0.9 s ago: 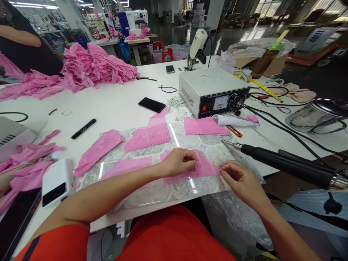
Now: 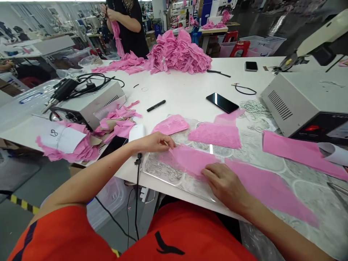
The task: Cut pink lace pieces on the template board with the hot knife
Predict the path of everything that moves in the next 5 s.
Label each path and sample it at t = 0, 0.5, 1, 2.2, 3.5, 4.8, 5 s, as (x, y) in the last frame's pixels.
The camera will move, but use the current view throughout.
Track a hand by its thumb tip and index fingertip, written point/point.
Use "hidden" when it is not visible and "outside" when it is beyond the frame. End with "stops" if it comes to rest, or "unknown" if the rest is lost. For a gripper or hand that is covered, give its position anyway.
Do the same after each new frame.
tapered pink lace piece: (190, 160) (186, 159) (192, 157) (186, 151) stops
left hand: (170, 150)/(173, 151) (163, 153)/(167, 157) (207, 169)/(218, 171) (227, 173)/(235, 178) (255, 191)/(265, 194) (261, 200)/(277, 198) (262, 200)/(277, 198)
right hand: (210, 172)/(202, 174) (211, 173)/(201, 175) (301, 196)/(289, 190) (322, 219)/(317, 213) (328, 222)/(315, 211) outside outside

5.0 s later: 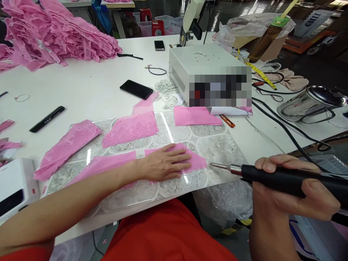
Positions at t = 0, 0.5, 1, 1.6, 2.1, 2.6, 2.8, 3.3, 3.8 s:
black-handled hot knife: (296, 183) (290, 182) (289, 182) (286, 180) (257, 185) (230, 190) (216, 193) (217, 193) (273, 190)
left hand: (181, 176)/(191, 166) (181, 176)/(190, 166) (181, 176)/(190, 166) (181, 176)/(190, 167) (157, 165)/(169, 163) (150, 180)/(157, 177) (152, 178)/(155, 180) (156, 174)/(165, 166) (162, 173)/(168, 167)
right hand: (302, 177)/(284, 170) (285, 173)/(272, 168) (285, 176)/(273, 168) (283, 178)/(272, 168) unknown

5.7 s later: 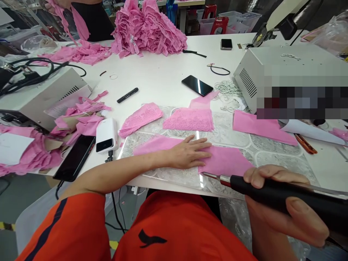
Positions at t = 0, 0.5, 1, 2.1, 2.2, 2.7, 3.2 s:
black-handled hot knife: (288, 198) (278, 193) (276, 194) (243, 185) (243, 185) (243, 185) (245, 182)
left hand: (205, 165)/(209, 157) (205, 165)/(210, 158) (206, 165)/(210, 157) (163, 167)/(176, 167) stops
right hand: (288, 199)/(275, 180) (279, 194)/(266, 176) (273, 195)/(262, 182) (242, 188)/(233, 170) (242, 187)/(234, 171) (245, 188)/(236, 170) (247, 186)/(238, 168)

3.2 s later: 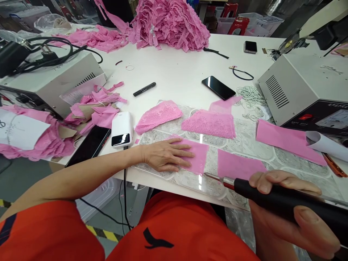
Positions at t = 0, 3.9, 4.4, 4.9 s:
black-handled hot knife: (294, 204) hidden (201, 183) (210, 182)
left hand: (178, 171)/(191, 170) (174, 157)/(181, 148) stops

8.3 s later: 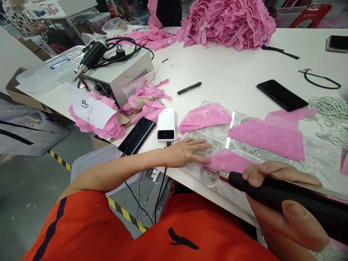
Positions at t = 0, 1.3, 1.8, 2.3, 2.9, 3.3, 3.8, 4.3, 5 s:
black-handled hot knife: (285, 199) outside outside outside outside outside outside outside outside
tapered pink lace piece: (231, 162) (238, 169) (239, 171) (241, 171) (238, 170) (241, 172) (236, 171) stops
left hand: (190, 154)/(208, 162) (203, 157)/(215, 160) (224, 152)/(221, 154) (222, 151)/(219, 154) (220, 149)/(225, 147) (230, 177)/(242, 173) (252, 197)/(271, 185) (253, 198)/(271, 189) unknown
right hand: (281, 198)/(275, 177) outside outside unknown

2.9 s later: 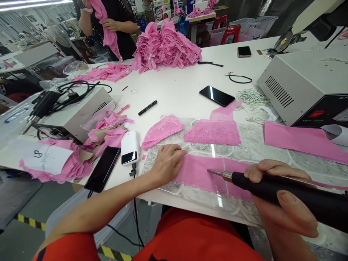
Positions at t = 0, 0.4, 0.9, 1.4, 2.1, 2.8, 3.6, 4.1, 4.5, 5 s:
black-handled hot knife: (285, 195) (329, 197) (325, 190) (321, 186) (311, 182) (263, 169) (226, 156) (221, 158) (218, 158) (211, 164)
left hand: (181, 157)/(185, 154) (192, 181)/(201, 173) (214, 192)/(225, 176) (215, 194)/(227, 180) unknown
right hand: (277, 194)/(271, 175) (314, 193)/(309, 174) (308, 181)/(305, 166) (304, 177)/(300, 163) (293, 173)/(291, 165) (253, 161)/(251, 153) (215, 151)/(216, 147) (215, 154)/(212, 149) (211, 156)/(210, 152) (206, 161)/(202, 156)

